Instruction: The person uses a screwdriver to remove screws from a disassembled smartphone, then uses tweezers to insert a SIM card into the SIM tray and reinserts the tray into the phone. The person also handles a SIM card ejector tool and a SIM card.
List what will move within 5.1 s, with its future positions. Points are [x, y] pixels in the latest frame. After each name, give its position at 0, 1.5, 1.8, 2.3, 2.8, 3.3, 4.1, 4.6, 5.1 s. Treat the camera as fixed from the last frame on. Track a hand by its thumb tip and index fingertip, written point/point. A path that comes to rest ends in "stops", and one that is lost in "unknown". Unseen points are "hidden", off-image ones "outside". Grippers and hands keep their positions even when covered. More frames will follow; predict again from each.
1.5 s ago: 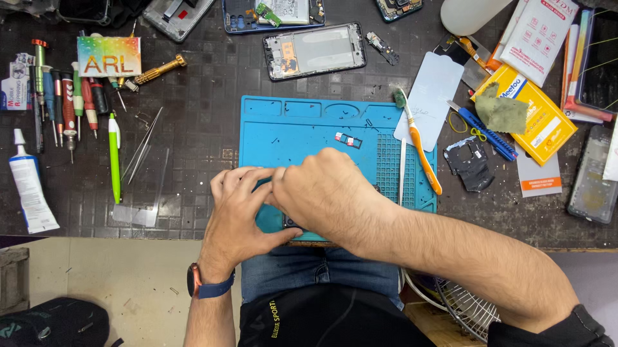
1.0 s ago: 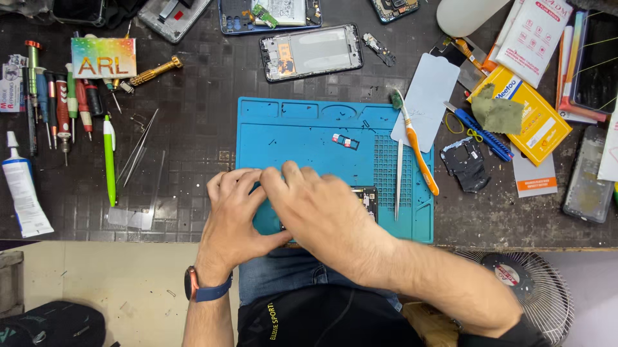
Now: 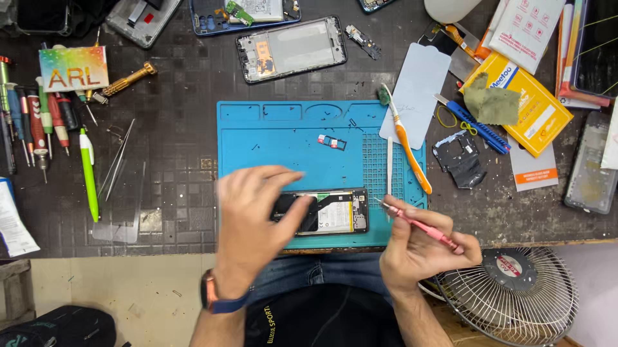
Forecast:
pink precision screwdriver: [423, 227] [446, 253] [439, 255] [427, 266] [352, 233] [314, 229] [293, 248] [309, 226] [317, 227]
left hand: [306, 201]/[297, 179] [357, 214]/[375, 222] [352, 218]/[370, 222] [349, 220]/[366, 220] [180, 199]/[242, 190] [176, 190]/[228, 185] stops
right hand: [401, 212]/[442, 231] [396, 227]/[526, 258] [389, 228]/[500, 253] [382, 236]/[464, 265] [330, 235]/[392, 207] [299, 236]/[321, 209] [297, 254]/[276, 246] [300, 232]/[310, 209] [308, 231]/[332, 221]

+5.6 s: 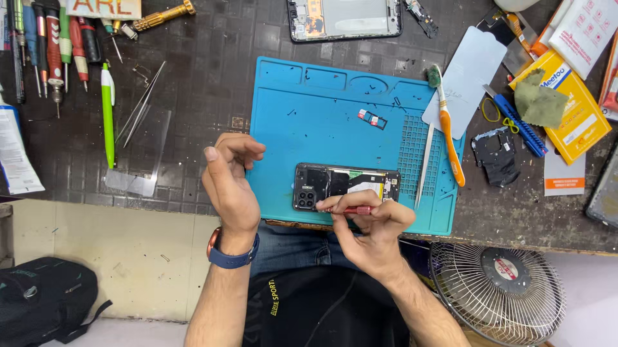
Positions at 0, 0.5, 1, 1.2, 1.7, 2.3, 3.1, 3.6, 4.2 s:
pink precision screwdriver: [351, 210] hidden hidden hidden hidden hidden [330, 217] [312, 138] [316, 140]
right hand: [337, 211]/[368, 208] [324, 224]/[330, 217] [317, 233]/[320, 222] [336, 217]/[339, 209] [312, 224]/[350, 216] [313, 215]/[352, 215] [328, 228]/[360, 227] [324, 152]/[334, 144] [330, 149]/[339, 137]

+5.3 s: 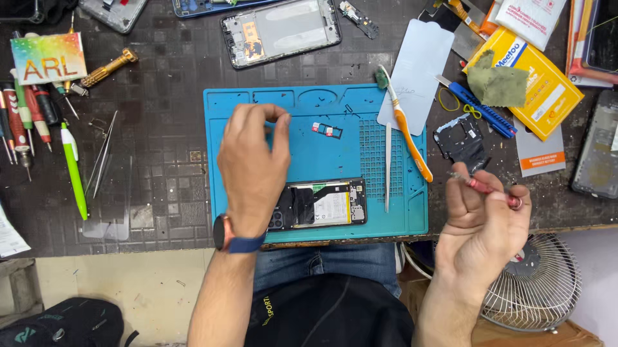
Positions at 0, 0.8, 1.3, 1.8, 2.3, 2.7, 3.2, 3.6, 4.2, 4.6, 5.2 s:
pink precision screwdriver: [488, 190] [419, 267] [416, 273] [424, 261] [425, 207] [415, 210] [413, 209] stops
flat silver tweezers: [388, 167] [388, 167] [388, 167] [388, 167] [388, 167] [388, 167] [388, 167] [365, 162] stops
left hand: [287, 118]/[280, 117] [325, 228]/[347, 237] [326, 228]/[347, 235] [299, 217]/[344, 226] [237, 189]/[266, 181] [201, 190]/[237, 180] stops
right hand: [497, 191]/[512, 185] [375, 248]/[462, 262] [373, 249]/[460, 274] [380, 242]/[486, 255] [399, 204]/[467, 191] [390, 209]/[449, 194] [387, 207]/[442, 193] [387, 207]/[441, 193] stops

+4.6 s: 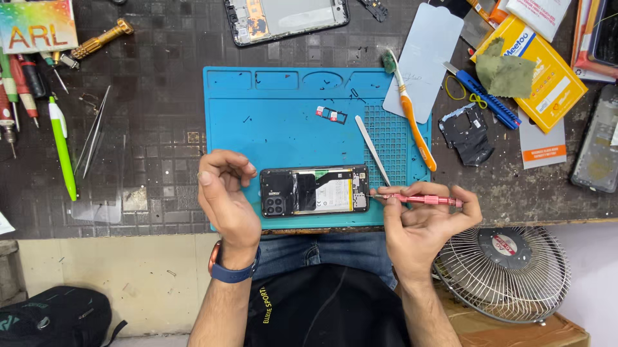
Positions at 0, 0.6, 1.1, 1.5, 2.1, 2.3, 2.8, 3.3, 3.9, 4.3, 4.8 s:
pink precision screwdriver: [420, 199] [420, 196] [421, 196] [421, 196] [416, 207] [412, 211] [403, 211] [392, 204] [380, 195] stops
right hand: [394, 195]/[447, 184] [393, 195]/[448, 181] [395, 194]/[449, 182] [394, 193]/[449, 182] [387, 200]/[437, 204] [383, 201]/[427, 212] [377, 202]/[416, 211] [373, 208]/[373, 198] [394, 216]/[418, 204] [389, 210]/[423, 204] [382, 208]/[411, 205]

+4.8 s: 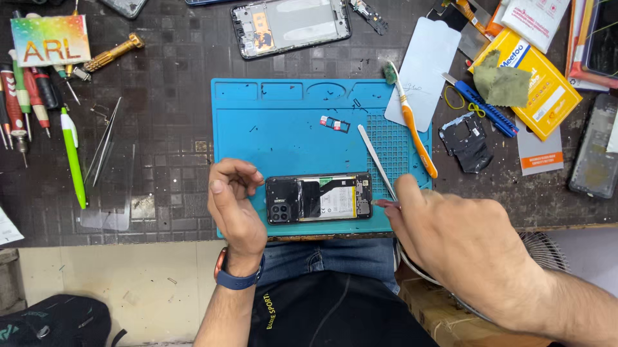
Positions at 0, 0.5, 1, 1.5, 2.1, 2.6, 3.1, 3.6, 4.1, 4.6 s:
pink precision screwdriver: [388, 204] [455, 154] [482, 130] stops
SIM tray with red and white SIM cards: [335, 124] [335, 124] [335, 124] [335, 124] [335, 124] [331, 128] [331, 130] [332, 131] [328, 135] [336, 136]
left hand: [213, 180]/[250, 172] [212, 182]/[248, 172] [223, 178]/[254, 173] [223, 180]/[254, 176] [255, 170]/[267, 166] [318, 126]/[321, 103] [326, 131]/[321, 123] [326, 136]/[327, 126] [324, 138]/[322, 124] [328, 141]/[330, 126]
right hand: [387, 213]/[415, 210] [484, 162]/[487, 166] [484, 148]/[494, 151] [374, 184]/[383, 171] [340, 136]/[346, 124] [335, 134]/[339, 126] [332, 135]/[341, 129] [335, 138]/[338, 125] [334, 141]/[339, 131] [337, 142]/[341, 133]

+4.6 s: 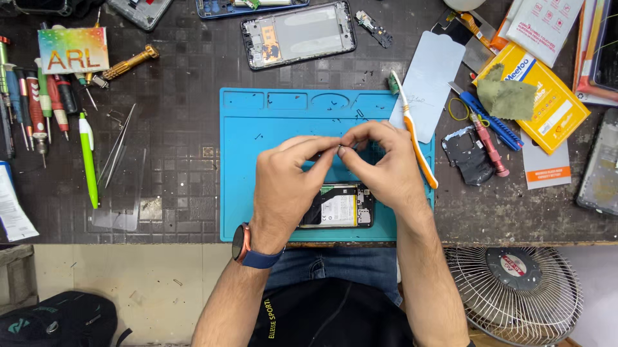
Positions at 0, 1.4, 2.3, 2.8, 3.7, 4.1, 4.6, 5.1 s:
black smartphone with back cover off: [324, 206] [326, 206] [328, 210] [312, 181] [235, 174] [240, 167] [261, 159] [271, 162]
SIM tray with red and white SIM cards: [341, 146] [342, 141] [350, 136] [364, 128] [356, 134] [352, 141] [344, 154] [322, 186]
left hand: [331, 150]/[334, 136] [316, 232]/[314, 178] [323, 233]/[323, 193] [316, 205]/[305, 159] [209, 164]/[240, 156] [223, 168]/[266, 115] [265, 151]/[268, 139] [280, 150]/[279, 138]
right hand: [341, 151]/[345, 142] [353, 136]/[351, 132] [362, 131]/[361, 126] [377, 124]/[374, 120] [369, 130]/[367, 127] [365, 134]/[364, 132] [357, 147]/[356, 143] [332, 176]/[335, 175]

